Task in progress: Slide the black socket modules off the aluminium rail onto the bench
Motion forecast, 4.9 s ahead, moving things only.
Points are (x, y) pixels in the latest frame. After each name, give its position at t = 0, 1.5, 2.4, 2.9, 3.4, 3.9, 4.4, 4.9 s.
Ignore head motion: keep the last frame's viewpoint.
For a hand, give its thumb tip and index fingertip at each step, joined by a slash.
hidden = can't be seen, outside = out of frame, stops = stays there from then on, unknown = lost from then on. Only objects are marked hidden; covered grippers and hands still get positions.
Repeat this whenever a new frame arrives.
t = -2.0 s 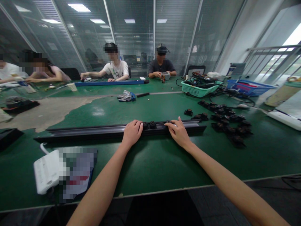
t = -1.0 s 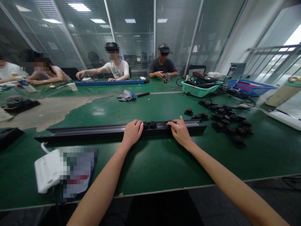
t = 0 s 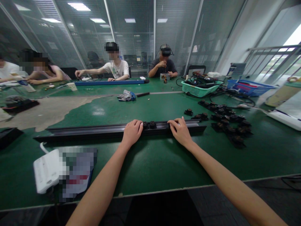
black socket module: (173, 124) (174, 123) (176, 123) (178, 123) (179, 123) (180, 123) (181, 123) (183, 122)
right hand: (171, 125)/(167, 123) (172, 124)/(170, 117) (173, 123)/(173, 120) (175, 123)/(176, 120) (175, 123)/(176, 121) (175, 122)/(176, 121) (177, 121)/(178, 121) (179, 121)/(180, 121)

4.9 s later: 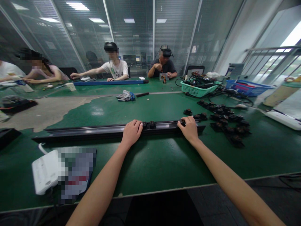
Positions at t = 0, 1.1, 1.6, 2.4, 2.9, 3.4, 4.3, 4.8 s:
black socket module: (182, 122) (184, 122) (185, 122) (185, 123) (185, 122) (186, 123) (189, 122) (191, 121)
right hand: (178, 121)/(180, 121) (180, 121)/(181, 120) (181, 120)/(182, 120) (181, 121)/(183, 120) (182, 120)/(183, 120) (182, 120)/(183, 120) (186, 120)/(187, 120) (188, 120)/(189, 120)

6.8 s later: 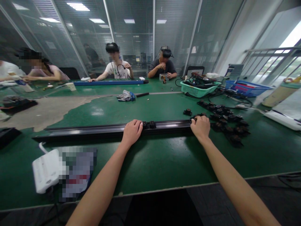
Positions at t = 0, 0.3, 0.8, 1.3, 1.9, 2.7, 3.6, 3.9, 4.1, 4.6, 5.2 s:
black socket module: (195, 121) (195, 121) (198, 120) (201, 120) (209, 120) (219, 126) hidden hidden hidden hidden hidden
right hand: (193, 120)/(195, 119) (193, 120)/(195, 119) (196, 120)/(198, 119) (200, 120)/(202, 119) (207, 121)/(210, 119) (216, 123)/(218, 122) (164, 124)/(165, 121) (149, 126)/(151, 122) stops

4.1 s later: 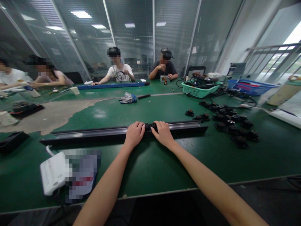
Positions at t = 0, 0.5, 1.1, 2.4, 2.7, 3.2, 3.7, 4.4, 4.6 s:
black socket module: (154, 126) (155, 126) (156, 126) (159, 125) (160, 125) (162, 126) (164, 125) stops
right hand: (152, 128)/(153, 124) (152, 127)/(154, 125) (153, 127)/(154, 125) (156, 126)/(158, 125) (158, 126)/(159, 125) (159, 126)/(161, 125) stops

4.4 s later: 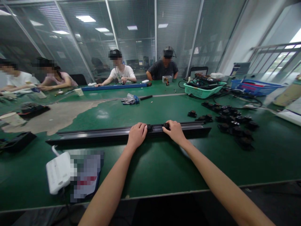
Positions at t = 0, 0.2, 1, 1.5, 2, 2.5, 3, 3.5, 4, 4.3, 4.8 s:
black socket module: (167, 126) (167, 126) (170, 125) (170, 125) (171, 125) (173, 125) (174, 125) (175, 125) (176, 124) (177, 124) (179, 124)
right hand: (163, 127)/(166, 125) (163, 127)/(165, 125) (167, 126)/(168, 125) (166, 127)/(168, 125) (168, 127)/(169, 124) (170, 126)/(171, 124) (169, 126)/(172, 125) (171, 126)/(172, 124) (172, 126)/(173, 124) (173, 126)/(175, 124) (175, 125)/(177, 123)

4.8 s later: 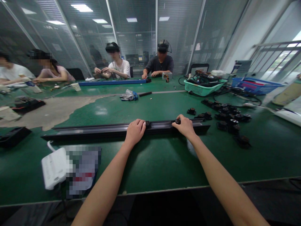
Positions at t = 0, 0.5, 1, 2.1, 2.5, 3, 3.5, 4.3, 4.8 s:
black socket module: (178, 121) (179, 121) (180, 120) (182, 121) (183, 122) (184, 122) (186, 121) (188, 121) (191, 121)
right hand: (174, 123)/(176, 121) (174, 122)/(178, 121) (176, 122)/(179, 121) (178, 122)/(180, 120) (179, 121)/(181, 121) (179, 121)/(182, 121) (182, 120)/(184, 121) (185, 120)/(187, 121) (187, 120)/(190, 120)

